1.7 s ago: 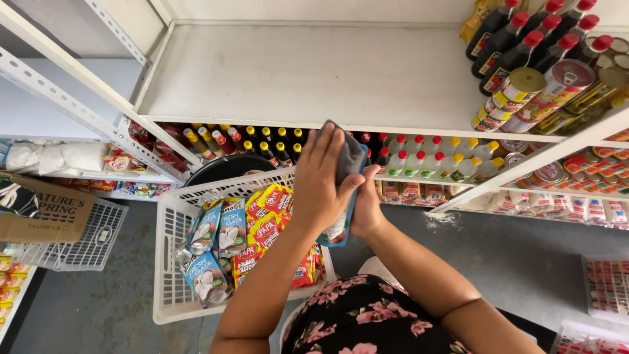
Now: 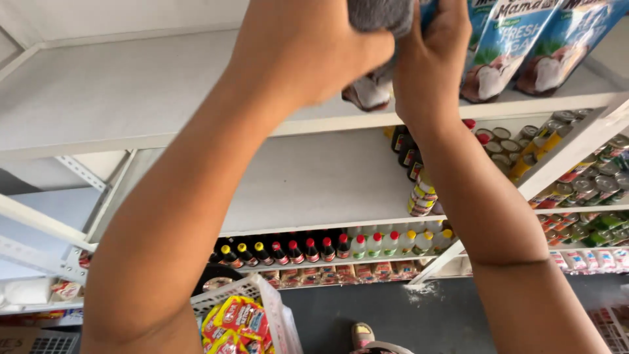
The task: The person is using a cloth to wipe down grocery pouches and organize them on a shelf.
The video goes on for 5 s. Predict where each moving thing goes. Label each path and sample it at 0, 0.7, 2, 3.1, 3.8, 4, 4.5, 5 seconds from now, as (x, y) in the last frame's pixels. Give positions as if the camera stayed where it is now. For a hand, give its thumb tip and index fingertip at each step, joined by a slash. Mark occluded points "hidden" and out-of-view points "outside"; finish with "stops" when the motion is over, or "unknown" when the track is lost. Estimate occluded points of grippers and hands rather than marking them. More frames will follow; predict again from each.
dark gray cloth: (379, 18) outside outside (216, 221) outside (175, 353) (189, 346) (236, 326)
blue Coco Mama pouch: (385, 61) outside outside hidden hidden hidden hidden hidden
blue Coco Mama pouch: (165, 346) (165, 346) (165, 346) (165, 346) (165, 346) (165, 346) (184, 333) (269, 314)
left hand: (376, 42)/(358, 4) outside outside (240, 242)/(223, 188) outside/(149, 351) outside/(157, 353) (193, 348)/(178, 347) (261, 325)/(227, 307)
right hand: outside (362, 75)/(380, 35) (363, 81)/(380, 41) (272, 250)/(265, 227) outside/(234, 341) (246, 353)/(240, 339) (240, 347)/(242, 330) (288, 287)/(263, 301)

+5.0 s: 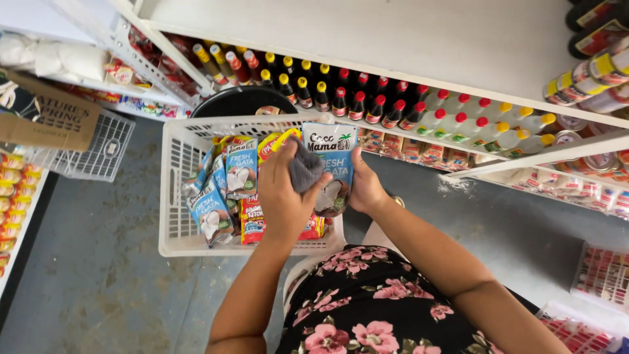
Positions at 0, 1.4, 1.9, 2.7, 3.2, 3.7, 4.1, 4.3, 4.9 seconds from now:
dark gray cloth: (305, 169) (447, 187) (443, 225) outside hidden hidden hidden hidden hidden
blue Coco Mama pouch: (329, 167) (458, 190) (512, 169) outside outside outside outside outside outside
left hand: (333, 177)/(297, 147) (465, 205)/(454, 146) (441, 230)/(460, 185) outside unknown
right hand: (358, 147)/(323, 152) (496, 186)/(454, 114) (551, 163)/(557, 81) outside outside outside outside outside outside

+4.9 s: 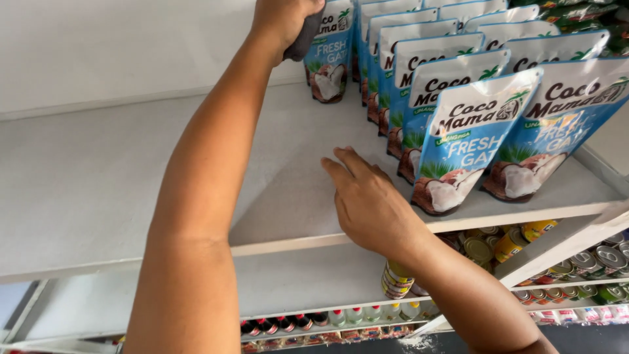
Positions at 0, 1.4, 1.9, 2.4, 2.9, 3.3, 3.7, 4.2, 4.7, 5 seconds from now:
dark gray cloth: (306, 34) outside outside outside outside outside outside outside outside outside
blue Coco Mama pouch: outside outside outside outside outside outside outside outside (261, 341) (295, 314)
left hand: (320, 2)/(310, 2) outside outside outside outside outside outside outside outside/(224, 349) outside
right hand: (342, 191)/(328, 159) outside outside outside outside outside outside outside outside/(228, 348) (307, 331)/(271, 318)

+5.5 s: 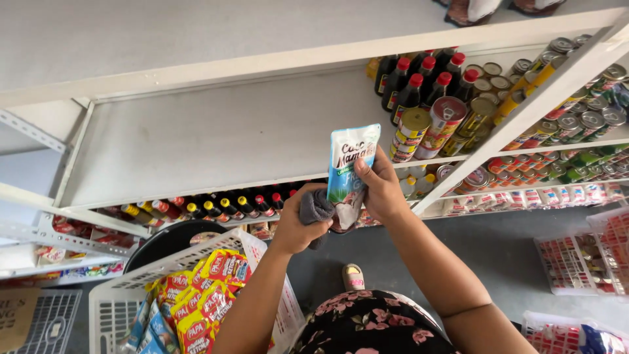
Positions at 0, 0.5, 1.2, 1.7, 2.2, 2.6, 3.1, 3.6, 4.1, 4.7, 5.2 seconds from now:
dark gray cloth: (316, 207) (339, 123) outside outside outside outside outside outside (192, 260) (165, 350) (176, 342)
blue Coco Mama pouch: (351, 174) (371, 113) outside outside outside outside outside outside hidden hidden hidden
left hand: (328, 220)/(328, 190) (347, 141)/(344, 94) outside outside outside outside outside outside (209, 263)/(186, 230) (176, 348)/(150, 353) (189, 350)/(160, 348)
right hand: (358, 160)/(352, 144) (364, 110)/(370, 100) outside outside (350, 2)/outside (348, 0)/outside outside (340, 27)/(348, 4) (255, 255)/(248, 243) (228, 323)/(220, 314) (228, 314)/(227, 309)

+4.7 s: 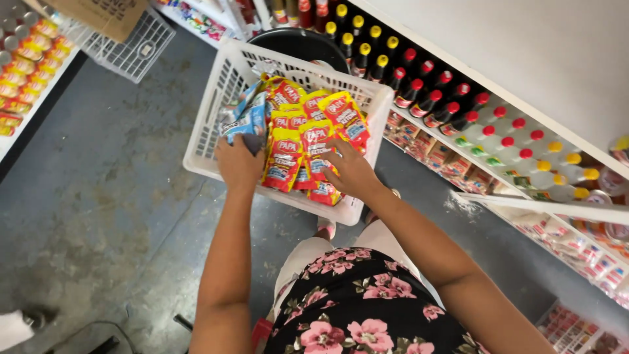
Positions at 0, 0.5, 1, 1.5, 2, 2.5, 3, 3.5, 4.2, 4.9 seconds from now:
dark gray cloth: (253, 144) (260, 142) (297, 163) (314, 153) (339, 121) (318, 146) (310, 117) (378, 154) (335, 123) (387, 65)
blue Coco Mama pouch: (239, 131) (239, 130) (292, 128) (309, 132) (329, 107) (341, 112) (365, 115) (388, 88) (384, 113) (427, 105)
left hand: (262, 149)/(240, 135) (265, 157)/(245, 137) (310, 173)/(287, 143) (332, 157)/(278, 123) (355, 127)/(309, 93) (343, 154)/(331, 130) (346, 119)/(308, 91) (391, 157)/(371, 113) (353, 116)/(351, 102) (417, 70)/(411, 44)
right hand: (323, 170)/(323, 157) (327, 163)/(329, 158) (334, 118)/(305, 112) (338, 103)/(294, 114) (357, 89)/(307, 92) (365, 81)/(354, 56) (403, 81)/(343, 81) (412, 58)/(375, 55) (402, 80)/(389, 76) (454, 86)/(425, 88)

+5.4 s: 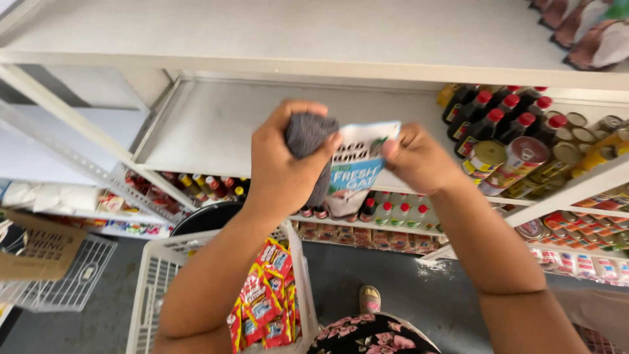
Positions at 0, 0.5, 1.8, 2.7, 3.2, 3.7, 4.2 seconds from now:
dark gray cloth: (311, 141) outside outside outside outside (330, 123) (160, 291)
blue Coco Mama pouch: (356, 167) outside outside outside outside outside hidden
left hand: (339, 136)/(322, 117) outside (464, 7)/outside (460, 12)/outside outside (352, 127)/(326, 81) (173, 276)/(150, 272)
right hand: (387, 144)/(367, 151) (500, 20)/outside (470, 5)/(477, 1) (475, 7)/outside (474, 6)/outside (412, 26)/(422, 11) (249, 272)/(243, 257)

